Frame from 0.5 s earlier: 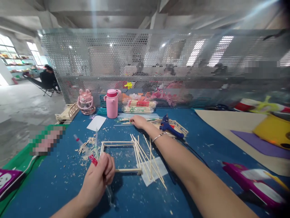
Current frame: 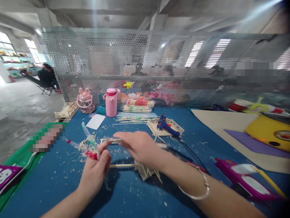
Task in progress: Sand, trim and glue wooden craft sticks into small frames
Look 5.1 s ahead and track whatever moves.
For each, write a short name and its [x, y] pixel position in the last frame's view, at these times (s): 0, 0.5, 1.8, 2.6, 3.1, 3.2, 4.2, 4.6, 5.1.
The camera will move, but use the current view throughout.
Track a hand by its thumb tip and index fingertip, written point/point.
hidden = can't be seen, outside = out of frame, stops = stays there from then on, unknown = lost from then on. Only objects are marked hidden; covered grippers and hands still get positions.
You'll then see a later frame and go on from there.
bunch of clear plastic wrappers: [94, 153] [78, 144] [104, 161] [97, 157] [91, 147] [83, 140] [120, 157] [97, 150] [99, 147]
pair of wooden chopsticks: [119, 141] [96, 144] [155, 145] hidden hidden hidden hidden hidden hidden
pair of wooden chopsticks: hidden hidden hidden [129, 119] [104, 149] [95, 141] [147, 129] [154, 146] hidden
left hand: [109, 147]/[113, 149] [91, 133]/[94, 135] [125, 165]/[109, 168] [109, 150]/[108, 168] [100, 137]/[105, 141] [94, 128]/[97, 137] [132, 159]/[125, 174] [110, 141]/[104, 159] [111, 141]/[107, 160]
right hand: [120, 140]/[113, 137] [113, 163]/[118, 178] [143, 124]/[151, 132] [130, 117]/[130, 117] [114, 156]/[112, 156] [113, 159]/[111, 165] [154, 111]/[151, 117] [144, 121]/[150, 130] [134, 117]/[135, 115]

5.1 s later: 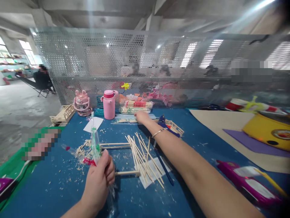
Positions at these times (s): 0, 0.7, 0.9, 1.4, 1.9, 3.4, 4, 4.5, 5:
bunch of clear plastic wrappers: [97, 155] [96, 155] [95, 154] [89, 151] [97, 154] [104, 155] [102, 151] [101, 151] [100, 150]
pair of wooden chopsticks: hidden [128, 121] [128, 121] [122, 119] [109, 159] hidden hidden hidden hidden
left hand: [110, 149]/[105, 168] [106, 148]/[104, 168] [106, 149]/[105, 167] [99, 143]/[108, 147] [106, 146]/[111, 157] [109, 149]/[114, 169] [108, 147]/[113, 167] [107, 146]/[113, 165] [105, 145]/[112, 163]
right hand: [133, 119]/[134, 116] [131, 120]/[131, 117] [130, 121]/[130, 118] [124, 122]/[123, 122] [119, 172]/[122, 192] [132, 120]/[132, 117] [128, 121]/[127, 118] [129, 117]/[130, 114] unknown

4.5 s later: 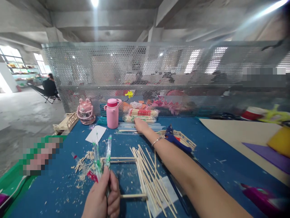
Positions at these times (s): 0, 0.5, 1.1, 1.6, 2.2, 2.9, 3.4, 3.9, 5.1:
bunch of clear plastic wrappers: [101, 168] [100, 168] [83, 168] [104, 183] [134, 207] [107, 178] [107, 174] [104, 173] [107, 181]
pair of wooden chopsticks: hidden hidden [117, 188] [116, 180] [165, 171] hidden hidden hidden hidden
pair of wooden chopsticks: hidden hidden hidden hidden hidden [132, 134] [132, 134] [137, 134] [117, 186]
left hand: [108, 164]/[114, 187] [107, 163]/[113, 185] [98, 157]/[104, 159] [123, 185]/[124, 194] outside [121, 180]/[114, 204] [119, 176]/[114, 202] [115, 173]/[111, 197] [124, 189]/[124, 208]

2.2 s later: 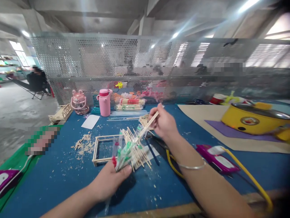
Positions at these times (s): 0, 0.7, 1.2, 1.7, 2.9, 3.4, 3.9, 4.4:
bunch of clear plastic wrappers: [121, 156] [103, 144] [102, 142] [100, 141] [102, 144] [115, 151] [107, 146] [123, 135]
pair of wooden chopsticks: hidden [123, 119] [123, 119] [127, 119] [110, 147] [151, 124] hidden hidden
left hand: [132, 163]/[125, 176] [112, 142]/[109, 160] [111, 140]/[108, 159] [108, 139]/[106, 157] [114, 145]/[115, 159] [124, 151]/[119, 164] [120, 148]/[114, 164] [129, 142]/[125, 150]
right hand: [158, 102]/[152, 116] [127, 116]/[127, 114] [127, 115]/[127, 113] [126, 115]/[127, 113] [115, 141]/[117, 152] [164, 102]/[157, 116] [123, 145]/[123, 148] [124, 139]/[121, 141]

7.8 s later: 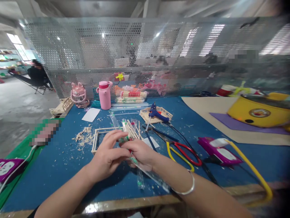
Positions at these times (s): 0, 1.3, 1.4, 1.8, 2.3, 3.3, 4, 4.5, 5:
bunch of clear plastic wrappers: [130, 154] [122, 143] [122, 143] [122, 148] [130, 156] [102, 139] hidden hidden hidden
left hand: [125, 154]/[131, 155] [118, 144]/[121, 147] [119, 143]/[121, 147] [119, 141]/[118, 146] [122, 148]/[126, 150] [77, 124]/[72, 137] unknown
right hand: [118, 145]/[120, 148] [121, 135]/[119, 138] [119, 138]/[116, 139] [124, 138]/[122, 142] [127, 145]/[126, 146] [131, 132]/[130, 136] [149, 120]/[141, 118] [132, 149]/[135, 144] [135, 141]/[137, 143]

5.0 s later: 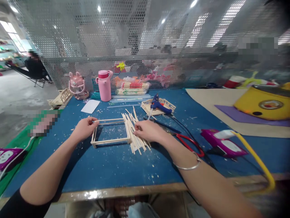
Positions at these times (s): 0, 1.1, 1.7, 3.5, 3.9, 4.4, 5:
rectangular wooden stick frame: [111, 131] [110, 129] [107, 121] [124, 128] [116, 136] [122, 132] [118, 129]
bunch of loose wooden sticks: [135, 131] [135, 131] [135, 131] [119, 117] [118, 116] [123, 119] [123, 119]
single thin wooden stick: hidden hidden hidden hidden hidden [124, 101] [130, 106]
left hand: [101, 122]/[99, 122] [97, 133]/[97, 117] [96, 124]/[92, 108] [103, 135]/[104, 131] [102, 147]/[104, 145] [106, 140]/[107, 137] [103, 139]/[103, 136]
right hand: [137, 132]/[139, 134] [133, 133]/[138, 136] [127, 121]/[130, 117] [125, 121]/[123, 119] [125, 117]/[124, 116] [134, 104]/[133, 108] [139, 118]/[140, 121]

